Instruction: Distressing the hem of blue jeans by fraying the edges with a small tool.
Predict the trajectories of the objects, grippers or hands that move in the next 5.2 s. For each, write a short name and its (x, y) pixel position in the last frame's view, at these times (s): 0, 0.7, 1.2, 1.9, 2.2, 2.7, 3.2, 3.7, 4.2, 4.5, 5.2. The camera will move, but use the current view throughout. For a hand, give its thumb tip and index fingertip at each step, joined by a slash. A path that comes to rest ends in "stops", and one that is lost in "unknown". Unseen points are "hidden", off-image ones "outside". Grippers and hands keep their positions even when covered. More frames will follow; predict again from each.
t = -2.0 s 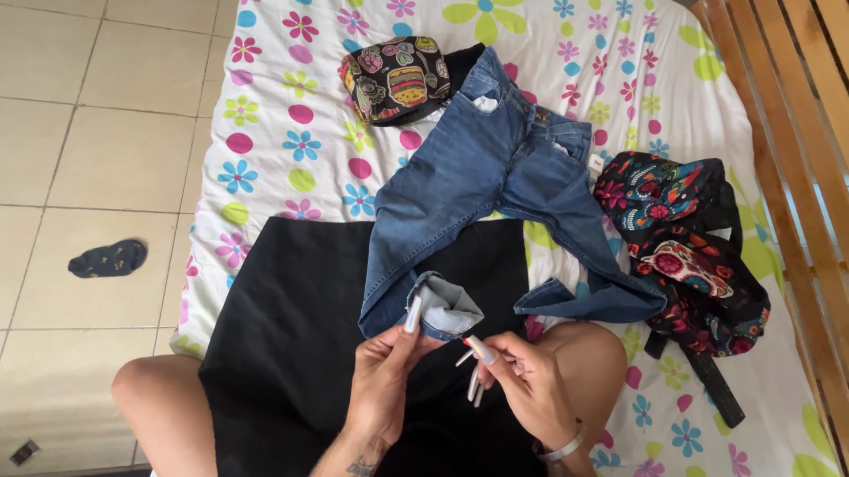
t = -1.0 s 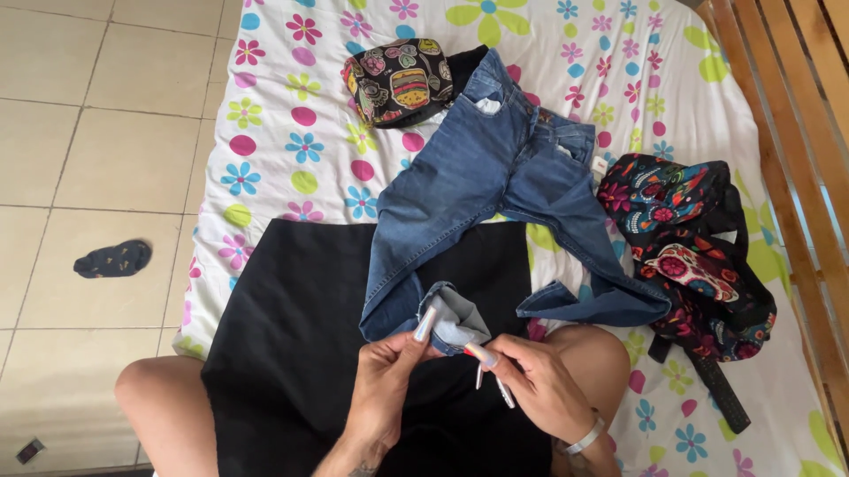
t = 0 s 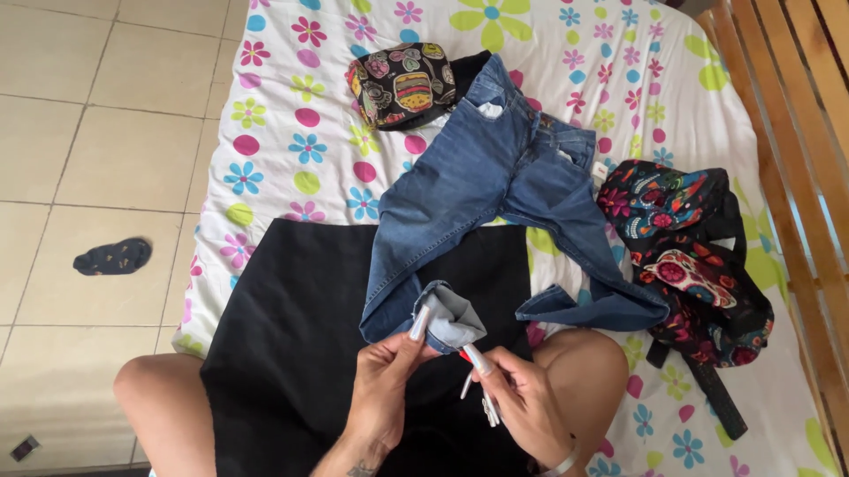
small red seam ripper: (467, 358) (461, 357) (463, 375) (464, 393) (488, 395) (465, 384) (461, 379) (459, 378) (459, 380) (458, 381) (456, 391)
left hand: (419, 336)/(438, 336) (437, 352)/(446, 342) (453, 376)/(453, 370) (449, 381)/(448, 367) (445, 388)/(444, 352) (433, 416)/(443, 345) (437, 409)/(440, 341) (436, 399)/(439, 342) (440, 390)/(440, 342) (440, 391)/(444, 346) (438, 386)/(444, 350)
right hand: (480, 367)/(473, 381) (474, 371)/(467, 384) (472, 383)/(460, 394) (473, 403)/(460, 408) (496, 414)/(485, 408) (477, 401)/(466, 409) (471, 397)/(459, 402) (465, 393)/(460, 398) (461, 395)/(453, 399) (461, 396)/(451, 401) (459, 405)/(449, 406)

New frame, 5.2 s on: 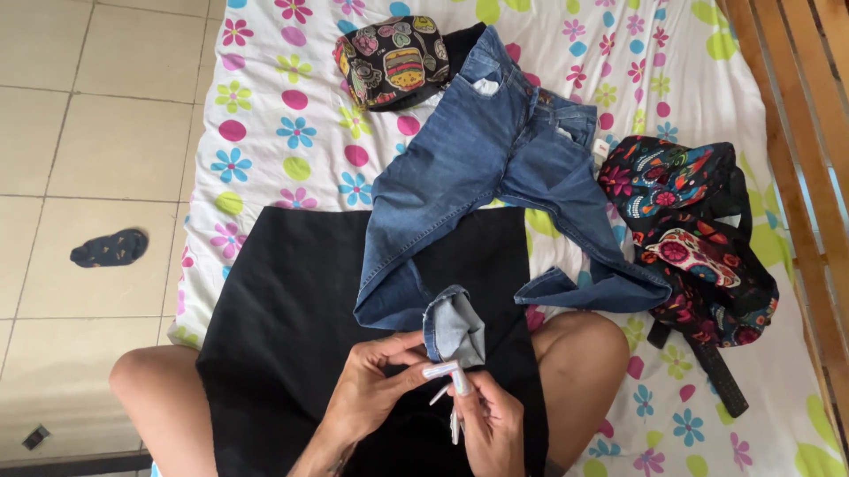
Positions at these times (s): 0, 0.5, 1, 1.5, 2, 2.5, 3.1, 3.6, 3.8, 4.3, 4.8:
small red seam ripper: (455, 375) (450, 377) (454, 380) (456, 382) (455, 384) (454, 382) (452, 389) (510, 380) (510, 302) (472, 279) (447, 240)
left hand: (435, 371)/(442, 335) (431, 372)/(438, 335) (436, 378)/(443, 341) (438, 383)/(445, 343) (440, 384)/(447, 348) (439, 381)/(447, 349) (441, 376)/(451, 371) (422, 358)/(433, 361) (427, 366)/(430, 370) (429, 384)/(429, 388) (403, 337)/(421, 321)
right hand: (457, 388)/(448, 390) (458, 398)/(448, 399) (460, 399)/(452, 398) (460, 398)/(451, 399) (459, 401)/(453, 402) (461, 397)/(456, 395) (458, 403)/(457, 399) (508, 403)/(506, 387) (505, 331)/(505, 312) (468, 305)/(466, 299) (452, 262)/(438, 252)

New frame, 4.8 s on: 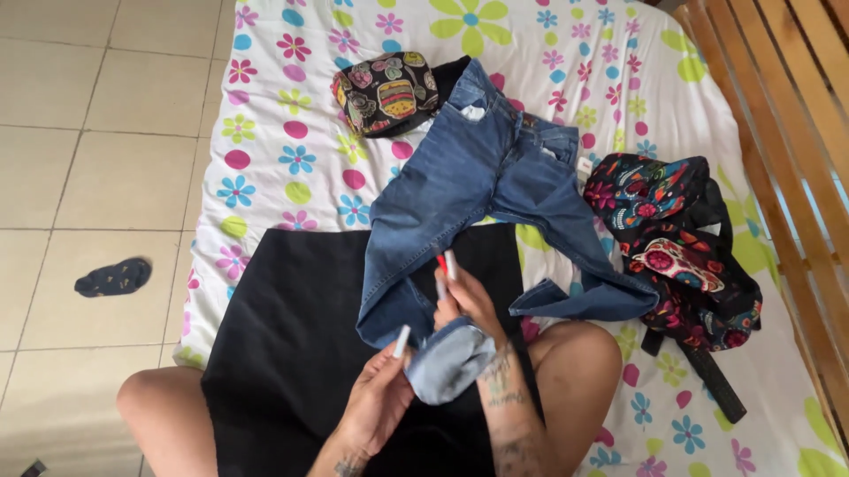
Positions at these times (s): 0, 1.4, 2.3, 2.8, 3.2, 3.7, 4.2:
blue jeans: (467, 196) (460, 201) (450, 200) stops
small red seam ripper: (442, 264) (456, 355) (466, 353) (460, 359) (454, 357) (457, 362) (460, 360)
left hand: (402, 358)/(419, 342) (373, 321)/(397, 313) (399, 333)/(414, 332) (400, 333)/(417, 333) (401, 335)/(414, 337) (404, 338)/(420, 333) (408, 338)/(422, 334)
right hand: (448, 284)/(434, 275) (473, 368)/(468, 372) (482, 355)/(486, 381) (476, 371)/(470, 361) (467, 375)/(463, 372) (473, 379)/(467, 368) (476, 380)/(470, 367)

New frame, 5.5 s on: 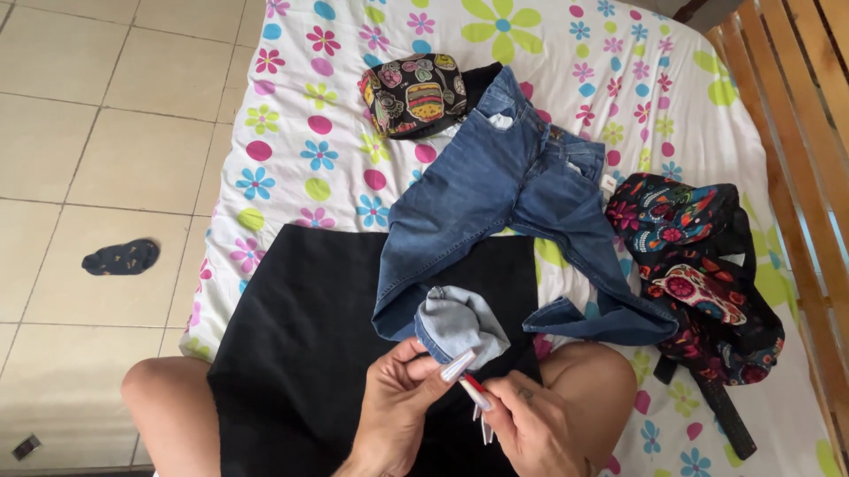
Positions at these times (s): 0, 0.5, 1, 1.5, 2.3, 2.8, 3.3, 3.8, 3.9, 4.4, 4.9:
small red seam ripper: (472, 383) (478, 387) (484, 393) (476, 405) (478, 418) (464, 411) (456, 407) (447, 411) (446, 409) (449, 420) (451, 426)
left hand: (456, 375)/(454, 343) (460, 383)/(465, 351) (458, 389)/(467, 357) (458, 395)/(472, 375) (466, 405)/(476, 399) (440, 377)/(453, 390) (446, 383)/(450, 402) (435, 380)/(444, 382) (437, 380)/(447, 383) (439, 393)/(454, 404) (450, 409)/(455, 424)
right hand: (486, 401)/(482, 391) (493, 404)/(489, 397) (503, 412)/(500, 404) (492, 428)/(476, 413) (480, 435)/(464, 430) (465, 435)/(452, 430) (457, 432)/(441, 429) (451, 434)/(438, 442) (450, 432)/(437, 445) (451, 441)/(434, 437) (452, 448)/(436, 447)

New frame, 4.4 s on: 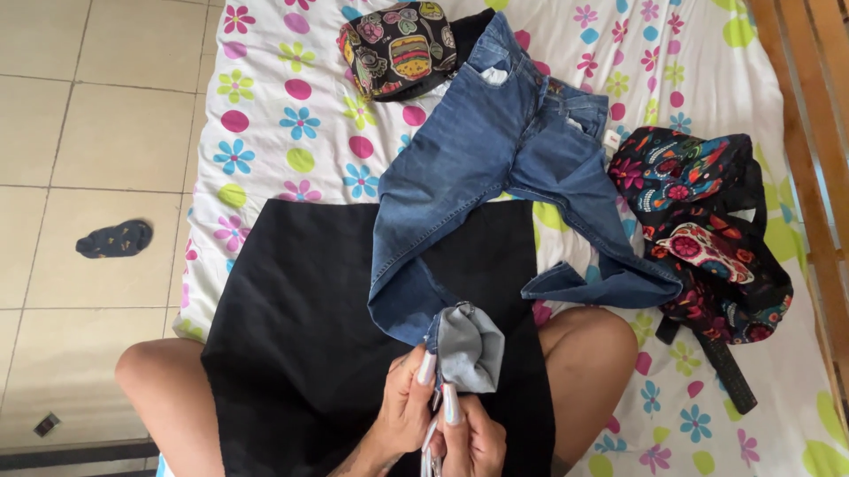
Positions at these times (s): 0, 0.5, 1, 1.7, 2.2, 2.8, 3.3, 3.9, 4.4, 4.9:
small red seam ripper: (446, 391) (448, 398) (446, 397) (458, 398) (450, 392) (441, 396) (444, 397) (440, 389) (456, 371) (465, 390)
left hand: (433, 367)/(449, 377) (444, 384)/(450, 398) (410, 376)/(449, 357) (414, 336)/(433, 354) (421, 339)/(435, 366) (427, 338)/(435, 363) (417, 336)/(433, 362) (421, 335)/(437, 359) (447, 358)/(455, 346) (459, 383)/(459, 382)
right hand: (448, 411)/(431, 407) (448, 419)/(433, 418) (451, 414)/(434, 414) (465, 420)/(450, 418) (455, 418)/(450, 424) (452, 422)/(448, 423) (451, 421)/(448, 421) (448, 413)/(444, 414) (458, 398)/(448, 404) (467, 404)/(451, 413)

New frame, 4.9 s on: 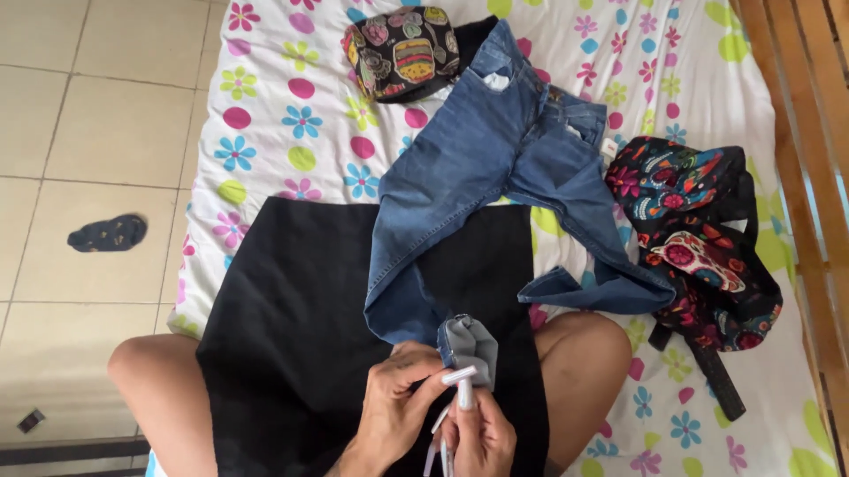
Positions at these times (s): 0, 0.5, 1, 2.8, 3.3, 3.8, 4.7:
blue jeans: (479, 174) (483, 175) (486, 175) (501, 188) (500, 180) (495, 183) (489, 185)
small red seam ripper: (463, 387) (452, 389) (449, 382) (493, 281) (507, 298) (476, 231) (445, 285)
left hand: (458, 379)/(458, 378) (448, 399)/(438, 403) (435, 347)/(446, 359) unknown
right hand: (465, 401)/(449, 409) (464, 400)/(448, 399) (459, 400)/(440, 396) (517, 280)/(507, 273) (496, 329)/(498, 296) (484, 256)/(464, 257) (453, 301)/(442, 304)

